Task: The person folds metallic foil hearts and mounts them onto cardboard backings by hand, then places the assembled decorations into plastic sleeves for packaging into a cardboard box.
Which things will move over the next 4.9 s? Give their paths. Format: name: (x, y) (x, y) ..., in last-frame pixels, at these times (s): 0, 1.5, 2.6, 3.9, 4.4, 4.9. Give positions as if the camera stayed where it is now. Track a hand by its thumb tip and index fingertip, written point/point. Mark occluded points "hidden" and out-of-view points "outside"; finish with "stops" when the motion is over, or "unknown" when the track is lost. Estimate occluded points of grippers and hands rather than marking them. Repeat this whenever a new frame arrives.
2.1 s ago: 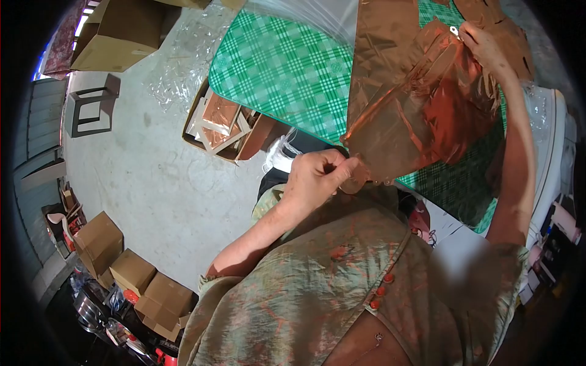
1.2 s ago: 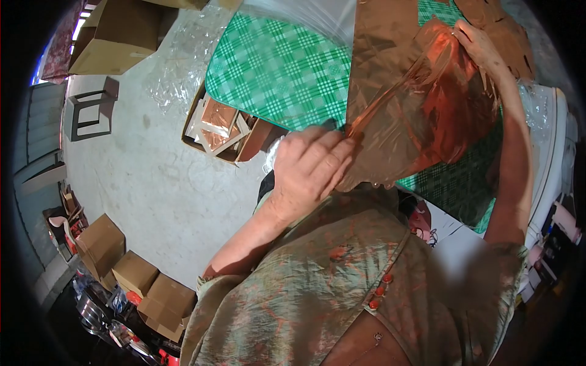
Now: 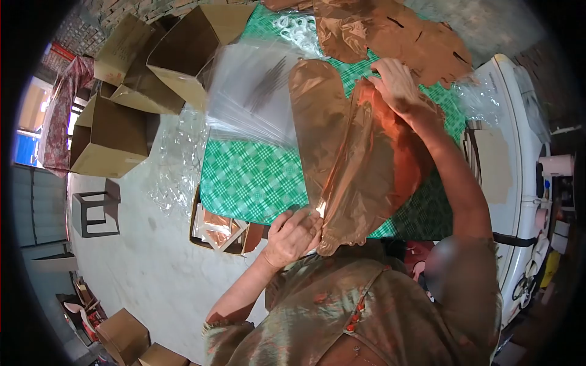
left hand: (314, 229)/(321, 220) (315, 233)/(322, 221) (365, 223)/(367, 177) (363, 218)/(361, 175) stops
right hand: (371, 79)/(372, 67) (343, 158)/(346, 123) (371, 91)/(370, 70) (370, 94)/(362, 88) (362, 93)/(356, 90) (362, 92)/(362, 91)

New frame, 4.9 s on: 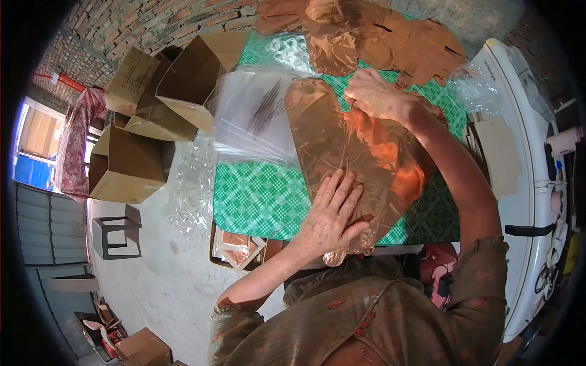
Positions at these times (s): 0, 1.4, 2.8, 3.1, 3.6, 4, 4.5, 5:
copper foil balloon: (357, 160) (363, 160) (365, 161) (375, 168) (382, 169) stops
left hand: (368, 225)/(361, 185) (363, 221)/(359, 189) (301, 106)/(285, 103) (329, 85)/(324, 99) (377, 113)/(376, 106) (345, 164)/(351, 139) (355, 165)/(350, 135) (359, 165)/(359, 132)
right hand: (356, 103)/(356, 102) (385, 102)/(380, 79) (356, 162)/(354, 132) (356, 163)/(355, 132) (369, 162)/(373, 160) (368, 160)/(367, 148) (367, 155)/(361, 135) (368, 160)/(360, 137)

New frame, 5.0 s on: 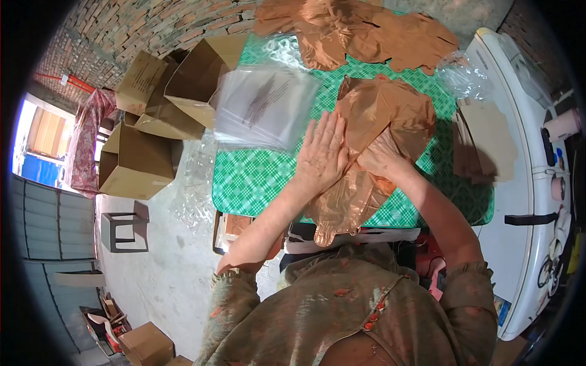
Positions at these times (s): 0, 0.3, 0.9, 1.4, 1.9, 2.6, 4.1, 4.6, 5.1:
left hand: (343, 149)/(341, 118) (353, 149)/(346, 119) (359, 153)/(348, 120) (360, 154)/(347, 124) (358, 153)/(348, 126) (352, 152)/(348, 129) (368, 141)/(363, 105) (369, 142)/(367, 113) (370, 142)/(366, 114)
right hand: (354, 145)/(347, 124) (358, 147)/(352, 130) (385, 107)/(379, 93) (353, 130)/(342, 119) (350, 111)/(338, 101) (341, 101)/(340, 98) (351, 113)/(343, 93) (412, 86)/(421, 71) (411, 98)/(422, 103)

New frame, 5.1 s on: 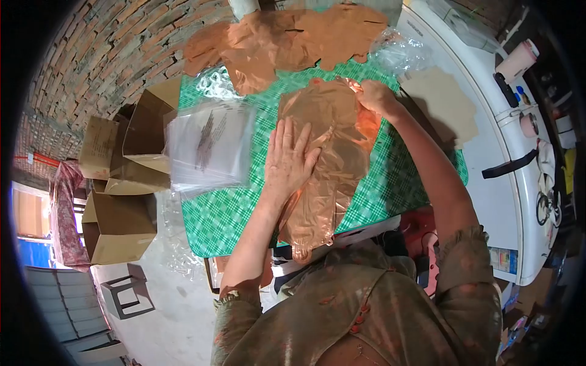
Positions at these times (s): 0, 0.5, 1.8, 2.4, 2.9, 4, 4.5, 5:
copper foil balloon: (325, 157) (311, 166) stops
left hand: (317, 150)/(306, 124) (314, 152)/(302, 131) (307, 155)/(301, 132) (306, 149)/(298, 125) (303, 151)/(299, 134) (314, 149)/(313, 127) stops
right hand: (349, 91)/(362, 93) (305, 79)/(311, 87) (329, 178)/(324, 146) (324, 190)/(317, 157) (321, 202)/(313, 166) (318, 202)/(314, 164) (323, 191)/(322, 153) (323, 160)/(327, 129)

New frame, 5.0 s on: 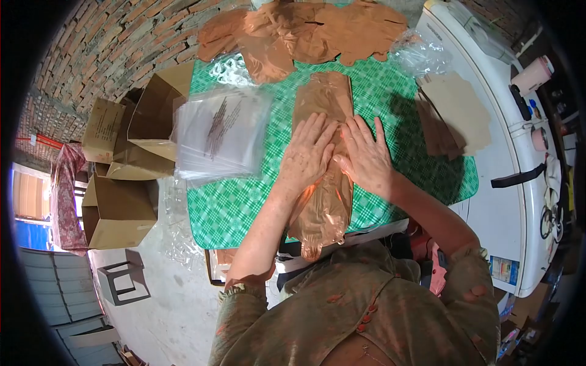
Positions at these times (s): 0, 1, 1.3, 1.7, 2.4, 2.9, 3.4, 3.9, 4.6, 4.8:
copper foil balloon: (323, 162) (322, 161) (322, 160) (323, 160) (320, 169) (322, 172) (322, 174) (322, 168) (320, 161) (321, 161)
right hand: (339, 156)/(346, 125) (340, 142)/(345, 112) (342, 132)/(346, 105) (340, 96)/(342, 76) (348, 211)/(340, 181) (357, 259)/(358, 233) (397, 244)/(393, 237) (375, 231)/(369, 214) (346, 142)/(339, 112) (337, 99)/(333, 76)

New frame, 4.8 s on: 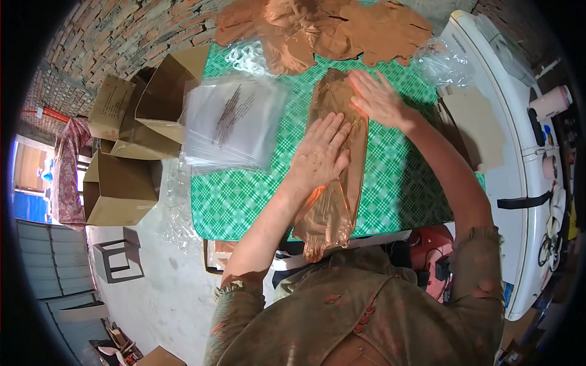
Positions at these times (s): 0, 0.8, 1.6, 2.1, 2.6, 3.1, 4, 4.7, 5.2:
copper foil balloon: (333, 161) (333, 169) (333, 157) (332, 166) (352, 176) (351, 177) (350, 172) (353, 119) (352, 117)
left hand: (344, 153)/(346, 124) (345, 152)/(347, 124) (344, 151)/(347, 123) (345, 151)/(346, 123) (359, 159)/(357, 133) (353, 162)/(360, 138) (361, 158)/(374, 134) (342, 140)/(347, 122) (325, 166)/(321, 153)
right hand: (355, 100)/(354, 75) (353, 250)/(342, 216) (344, 228)/(344, 217) (356, 200)/(347, 187) (375, 199)/(368, 189) (375, 208)/(361, 198) (374, 202)/(359, 191) (370, 121)/(360, 133) (370, 116)/(358, 129)

